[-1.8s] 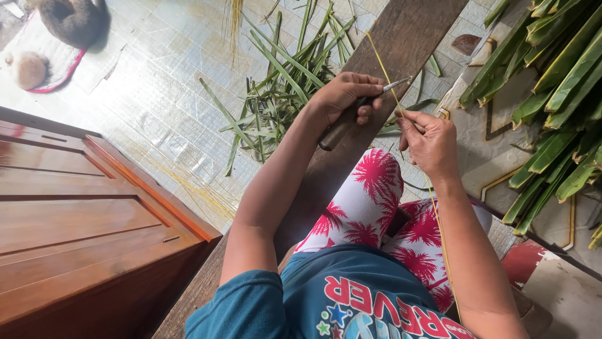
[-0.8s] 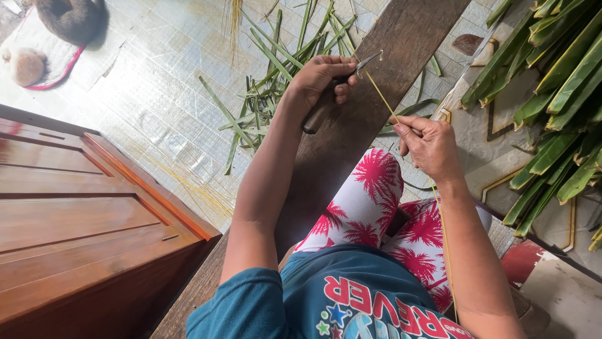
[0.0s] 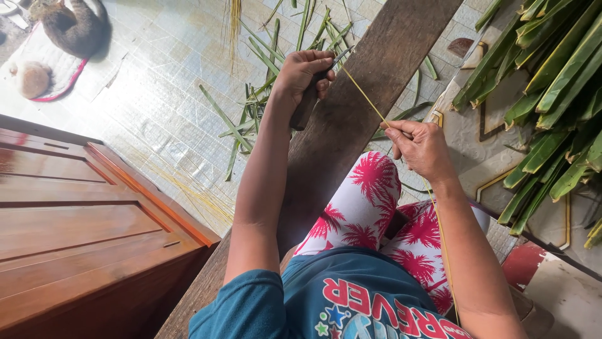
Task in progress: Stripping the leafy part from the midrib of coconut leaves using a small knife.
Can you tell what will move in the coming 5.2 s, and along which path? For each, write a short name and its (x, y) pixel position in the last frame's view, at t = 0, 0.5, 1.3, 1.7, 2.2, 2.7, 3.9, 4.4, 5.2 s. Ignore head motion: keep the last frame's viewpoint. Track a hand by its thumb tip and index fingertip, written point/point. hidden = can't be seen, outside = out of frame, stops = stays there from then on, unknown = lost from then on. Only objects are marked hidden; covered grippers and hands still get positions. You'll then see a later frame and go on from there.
small wooden-handled knife: (315, 83) (309, 93) (332, 93) (317, 84) (311, 87) (348, 108) (348, 107) (334, 93) (355, 112)
left hand: (332, 61)/(336, 58) (328, 64)/(338, 59) (352, 78)/(352, 77) (332, 62)/(337, 59) (328, 58)/(335, 60) (365, 91)/(372, 88) (365, 93)/(373, 92) (351, 75)/(354, 74) (377, 97)/(375, 96)
right hand: (386, 131)/(381, 124) (392, 124)/(384, 123) (391, 126)/(382, 125) (388, 129)/(380, 128) (390, 123)/(389, 116) (389, 121)/(385, 113) (392, 122)/(390, 113) (390, 126)/(386, 118) (393, 121)/(387, 117)

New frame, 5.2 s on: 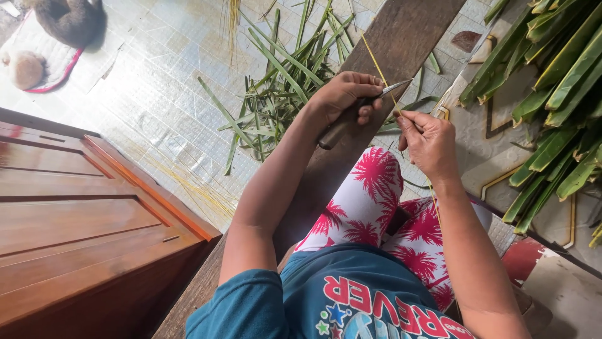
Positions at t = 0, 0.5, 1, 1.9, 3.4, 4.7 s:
small wooden-handled knife: (359, 107) (330, 86) (325, 76) (353, 103) stops
thin yellow leaf midrib: (423, 165) (422, 165) (424, 167) (419, 154) (419, 153) (414, 140)
left hand: (382, 92)/(380, 91) (350, 64)/(353, 65) (342, 56)/(343, 56) (372, 85)/(381, 80) (376, 90)/(375, 89) (373, 83)/(377, 80)

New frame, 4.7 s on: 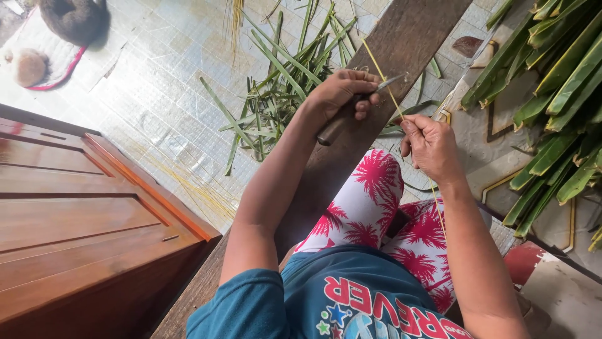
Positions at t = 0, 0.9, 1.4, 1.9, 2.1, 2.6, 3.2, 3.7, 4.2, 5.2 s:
small wooden-handled knife: (356, 103) (301, 82) (273, 107) (307, 72) (340, 81) (305, 79) (189, 100) (209, 128) (196, 172) (433, 111)
left hand: (376, 85)/(380, 82) (323, 58)/(317, 77) (305, 88)/(302, 93) (327, 64)/(326, 28) (367, 77)/(379, 52) (343, 61)/(346, 54) (195, 96)/(193, 96) (213, 122)/(207, 120) (199, 158)/(198, 162) (452, 94)/(463, 97)
right hand: (405, 123)/(395, 123) (406, 123)/(394, 126) (403, 123)/(395, 123) (407, 122)/(394, 126) (405, 122)/(396, 126) (421, 148)/(413, 141) (554, 189)/(550, 184) (546, 163)/(538, 161) (489, 154)/(484, 147) (463, 157)/(455, 153)

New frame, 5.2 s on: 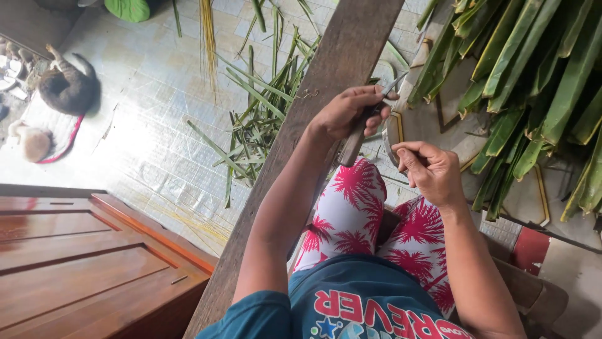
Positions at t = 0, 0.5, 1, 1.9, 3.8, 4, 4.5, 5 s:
green coconut leaflet: hidden hidden hidden outside hidden outside (594, 65) (579, 64)
left hand: (381, 96)/(391, 97) (384, 107)/(392, 108) stops
right hand: (403, 151)/(396, 149) (403, 150)/(397, 149) outside outside unknown

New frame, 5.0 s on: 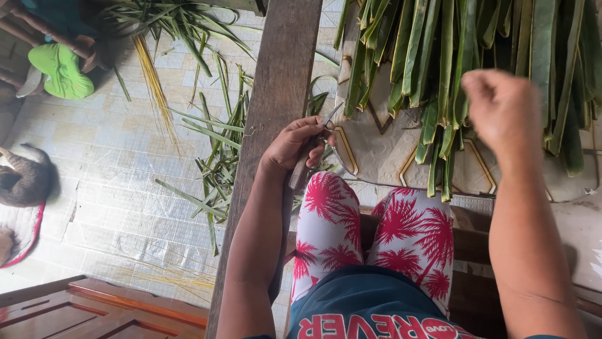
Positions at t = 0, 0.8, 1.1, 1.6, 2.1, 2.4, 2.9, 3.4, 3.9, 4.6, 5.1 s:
small wooden-handled knife: (313, 142) (311, 143) (310, 141) (312, 141) (303, 144) (293, 118) (297, 139) (264, 141) (245, 144) (275, 151) (280, 150)
long green coconut leaflet: hidden (522, 1) (495, 13) (430, 40) (356, 72) (306, 93) (290, 91) (276, 76) (255, 77) (255, 76) (240, 78)
left hand: (321, 128)/(323, 131) (322, 128)/(324, 133) (321, 128)/(327, 127) (319, 126)/(328, 123) (313, 127)/(334, 113) (297, 105)/(309, 96) (305, 119)/(308, 118) (260, 123)/(267, 111) (240, 126)/(248, 115) (274, 132)/(284, 127) (279, 131)/(287, 127)
right hand: (467, 80)/(473, 75) (522, 10)/outside unknown

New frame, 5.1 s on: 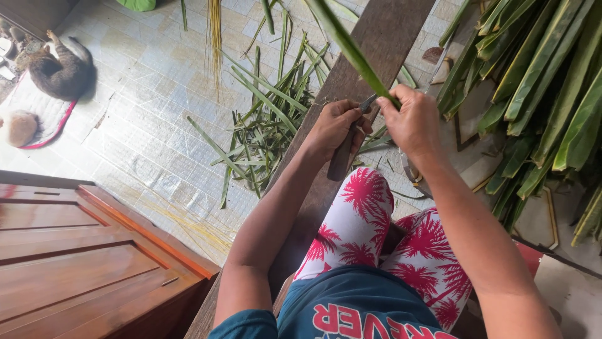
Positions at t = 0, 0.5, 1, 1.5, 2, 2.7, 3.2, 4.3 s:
small wooden-handled knife: (352, 130) (353, 130) (352, 130) (355, 133) (355, 135) (354, 138) (342, 130) (294, 112)
long green coconut leaflet: (344, 42) (369, 38) (363, 41) (354, 41) (355, 41) (340, 52) (324, 56) (327, 97)
left hand: (360, 110)/(367, 110) (363, 110)/(370, 108) (362, 110)/(369, 108) (364, 114)/(371, 113) (365, 115)/(371, 113) (366, 117)/(371, 119) (353, 110)/(357, 115) (299, 90)/(302, 93)
right hand: (379, 100)/(382, 107) (395, 88)/(394, 99) (393, 91)/(393, 100) (392, 97)/(392, 106) (390, 99)/(391, 109) (386, 120)/(392, 123) (389, 142)/(395, 141) (473, 220)/(471, 212)

